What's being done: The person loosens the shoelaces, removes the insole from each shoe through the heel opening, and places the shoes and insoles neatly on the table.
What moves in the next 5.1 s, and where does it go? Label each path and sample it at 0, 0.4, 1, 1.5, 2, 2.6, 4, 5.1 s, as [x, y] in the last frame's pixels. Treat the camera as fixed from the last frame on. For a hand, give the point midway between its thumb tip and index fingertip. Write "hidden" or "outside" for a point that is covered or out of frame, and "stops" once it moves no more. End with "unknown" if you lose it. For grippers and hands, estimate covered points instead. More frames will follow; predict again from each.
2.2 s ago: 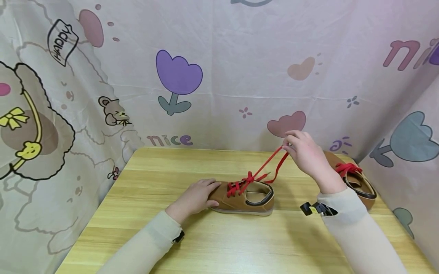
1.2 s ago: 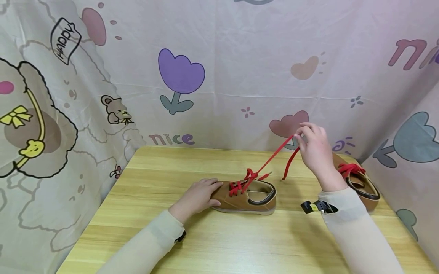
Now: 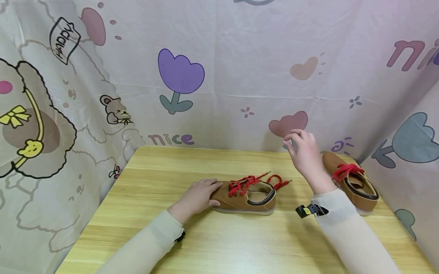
red shoelace: [252, 182] [252, 182] [252, 182] [252, 182] [241, 186] [239, 186] [259, 170] [245, 183]
right hand: [282, 143] [275, 149] [253, 168] [240, 188] [241, 194] [242, 191] [292, 140] [265, 170]

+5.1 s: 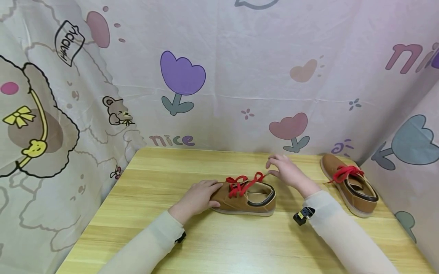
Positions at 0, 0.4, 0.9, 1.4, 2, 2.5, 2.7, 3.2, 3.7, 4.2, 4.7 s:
red shoelace: [245, 184] [245, 184] [245, 185] [245, 185] [251, 176] [261, 168] [265, 168] [265, 177] [251, 187] stops
right hand: [265, 172] [261, 178] [256, 181] [258, 177] [266, 157] [286, 136] [294, 129] [288, 140] [282, 149] [278, 153] [278, 155]

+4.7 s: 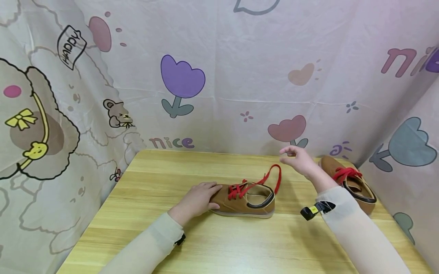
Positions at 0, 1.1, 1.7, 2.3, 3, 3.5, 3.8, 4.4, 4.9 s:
right hand: [277, 157] [267, 175] [263, 187] [264, 193] [266, 198] [257, 191] [257, 194] [255, 199] [251, 202]

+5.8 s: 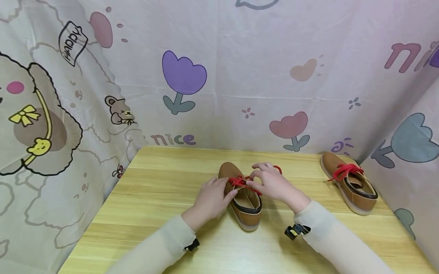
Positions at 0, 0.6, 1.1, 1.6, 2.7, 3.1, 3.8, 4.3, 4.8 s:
left hand: [228, 186] [228, 186] [227, 182] [229, 182] [223, 184] [228, 182] [219, 182] [214, 184] [220, 184]
right hand: [246, 184] [244, 187] [245, 189] [243, 185] [251, 185] [246, 181] [254, 182] [257, 183] [254, 182]

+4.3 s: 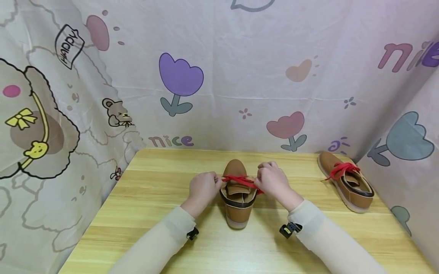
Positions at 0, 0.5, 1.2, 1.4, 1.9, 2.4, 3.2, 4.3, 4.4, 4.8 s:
left hand: [212, 184] [218, 184] [218, 184] [216, 181] [216, 173] [222, 166] stops
right hand: [255, 183] [252, 182] [248, 181] [248, 182] [249, 186] [248, 191] [248, 195] [252, 195] stops

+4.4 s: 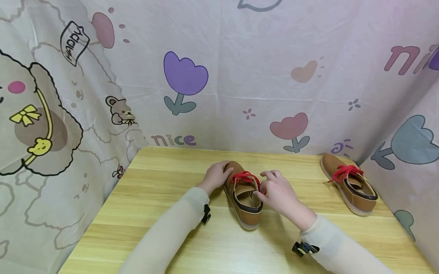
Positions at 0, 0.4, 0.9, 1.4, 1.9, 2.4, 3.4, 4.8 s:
left hand: [227, 165] [225, 167] [216, 171] [214, 173] [219, 170] [216, 175] [212, 183] [212, 188]
right hand: [256, 197] [256, 196] [257, 189] [257, 187] [264, 194] [263, 187] [260, 182] [250, 186]

